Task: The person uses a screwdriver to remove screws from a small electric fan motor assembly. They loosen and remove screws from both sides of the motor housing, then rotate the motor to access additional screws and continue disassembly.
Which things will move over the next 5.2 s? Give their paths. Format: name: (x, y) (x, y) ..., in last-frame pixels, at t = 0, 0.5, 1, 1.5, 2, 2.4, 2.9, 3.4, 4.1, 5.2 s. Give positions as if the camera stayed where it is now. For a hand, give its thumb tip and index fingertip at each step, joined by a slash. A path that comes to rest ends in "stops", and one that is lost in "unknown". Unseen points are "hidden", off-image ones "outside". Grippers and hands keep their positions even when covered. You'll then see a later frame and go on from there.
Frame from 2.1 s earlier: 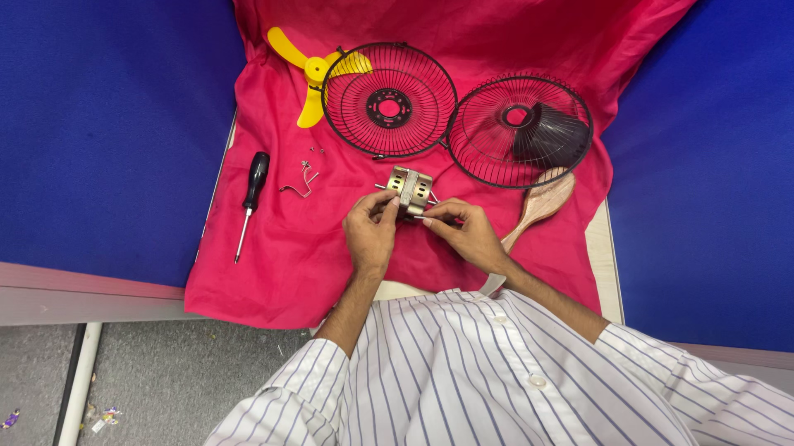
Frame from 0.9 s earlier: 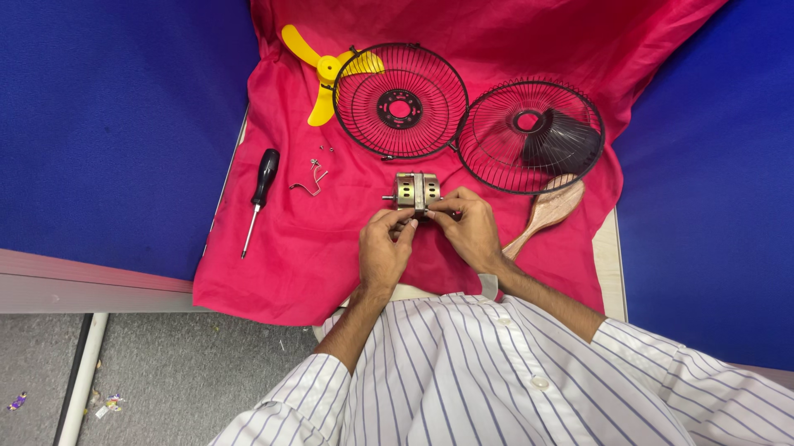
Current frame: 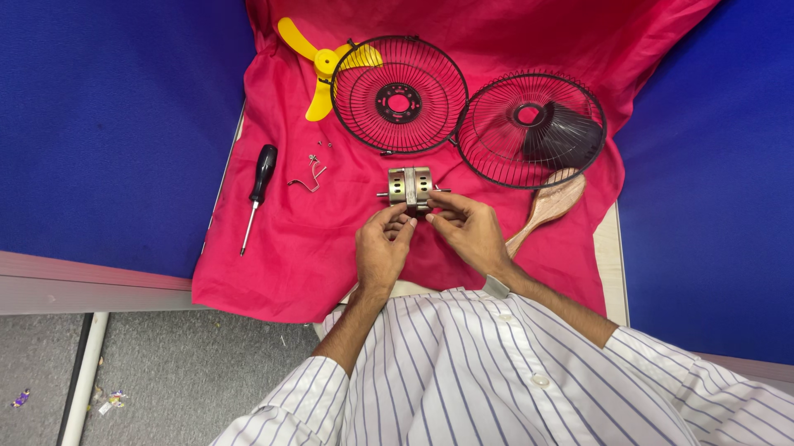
left hand: (413, 222)/(406, 204) (412, 222)/(404, 203) (410, 221)/(399, 202) (392, 205)/(383, 200) (391, 204)/(386, 196) (392, 203)/(383, 199) (391, 206)/(381, 197) (391, 204)/(384, 194) (400, 201)/(390, 192) (406, 208)/(396, 197)
right hand: (433, 219)/(433, 194) (432, 226)/(427, 205) (427, 226)/(420, 208) (429, 228)/(422, 212) (426, 235)/(417, 215) (428, 238)/(415, 221) (427, 238)/(415, 222) (426, 240)/(414, 222) (430, 236)/(417, 219) (432, 229)/(423, 209)

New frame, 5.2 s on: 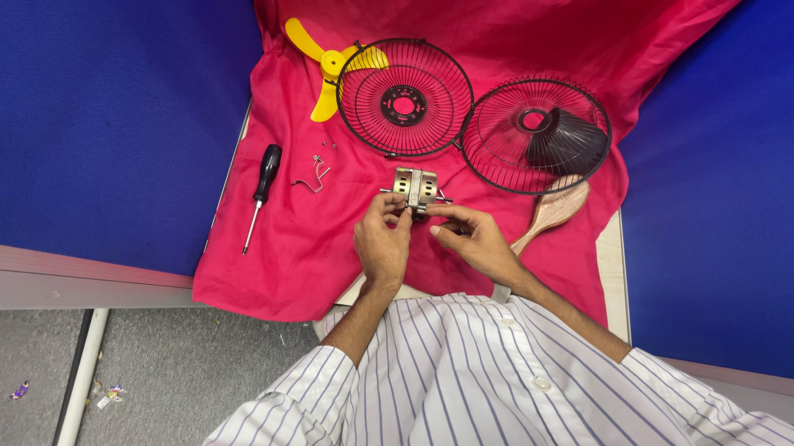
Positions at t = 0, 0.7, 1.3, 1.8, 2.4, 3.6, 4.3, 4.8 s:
black-handled screwdriver: (453, 219) (453, 219) (453, 219) (453, 219) (465, 220) (482, 237) stops
left hand: (409, 212)/(399, 200) (404, 211)/(397, 211) (403, 210)/(395, 216) stops
right hand: (435, 233)/(426, 213) (435, 236)/(427, 213) (447, 226)/(439, 208) (484, 234)/(488, 218) (481, 235)/(474, 231) (491, 260)/(486, 247) stops

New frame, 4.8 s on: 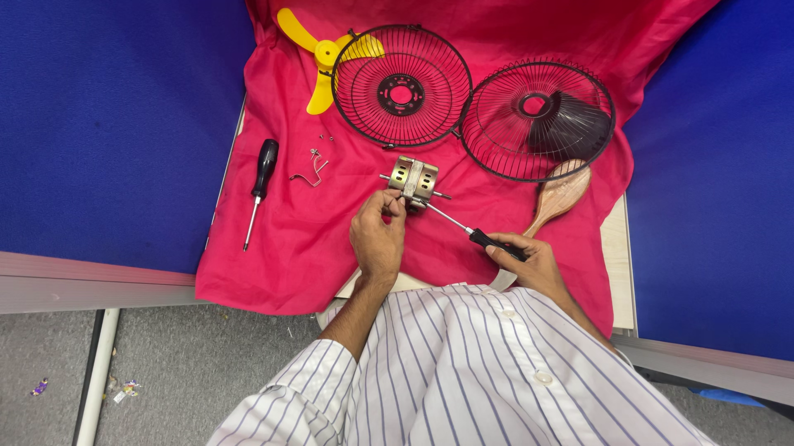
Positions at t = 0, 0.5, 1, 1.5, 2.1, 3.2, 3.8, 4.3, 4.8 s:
right hand: (490, 251)/(486, 238) (490, 252)/(487, 239) (489, 252)/(486, 238) (490, 251)/(486, 237) (490, 252)/(485, 239) (512, 222)/(509, 213) (520, 222)/(516, 218) (525, 227)/(504, 239) (523, 217)/(503, 231)

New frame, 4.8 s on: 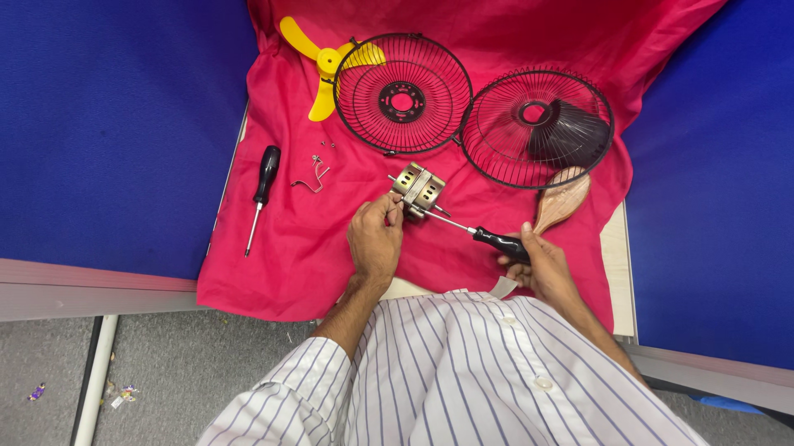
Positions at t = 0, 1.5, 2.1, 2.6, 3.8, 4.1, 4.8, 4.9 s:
right hand: (522, 222)/(502, 236) (509, 260)/(504, 253) (531, 238)/(508, 248) (521, 246)/(508, 245) (513, 242)/(507, 231) (516, 250)/(509, 240) (526, 225)/(500, 234) (525, 243)/(511, 243)

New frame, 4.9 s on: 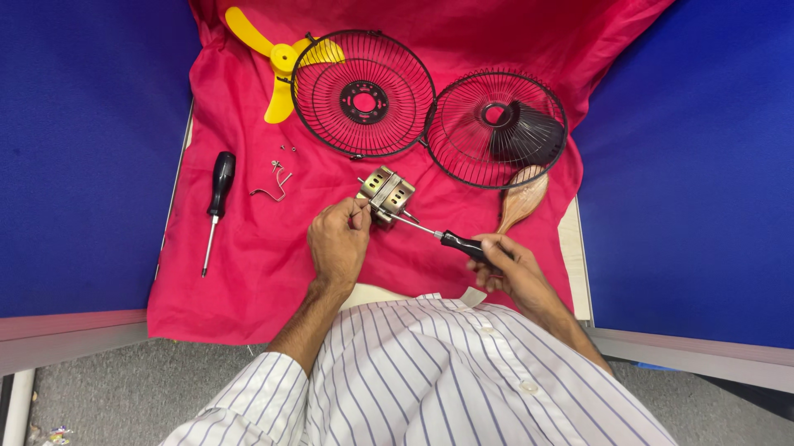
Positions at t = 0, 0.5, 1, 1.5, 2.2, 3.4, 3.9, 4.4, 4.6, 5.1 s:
left hand: (365, 209)/(352, 223) (369, 208)/(356, 223) (371, 208)/(358, 222) (371, 206)/(360, 220) (372, 212)/(366, 218) (369, 213)/(359, 226) (371, 214)/(359, 229) (372, 214)/(360, 230) (372, 216)/(360, 231) (371, 211)/(368, 200)
right hand: (489, 246)/(475, 245) (487, 259)/(479, 257) (484, 258)/(477, 251) (482, 265)/(480, 245) (490, 244)/(473, 248) (493, 259)/(489, 233) (501, 250)/(491, 242) (488, 258)/(491, 242) (493, 242)/(489, 241) (486, 245)/(482, 242)

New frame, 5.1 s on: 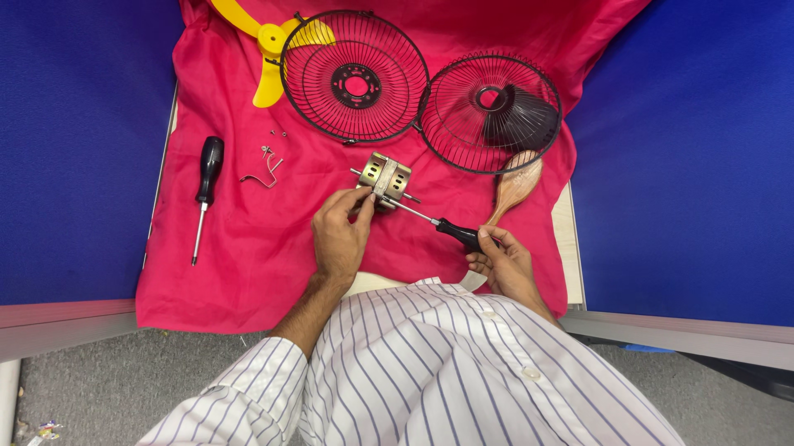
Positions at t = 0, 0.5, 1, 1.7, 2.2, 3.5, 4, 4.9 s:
right hand: (484, 233)/(479, 230) (476, 240)/(477, 228) (485, 225)/(469, 237) (475, 242)/(477, 226) (464, 254)/(464, 240) (487, 247)/(479, 237) (484, 243)/(480, 228) (488, 235)/(471, 237)

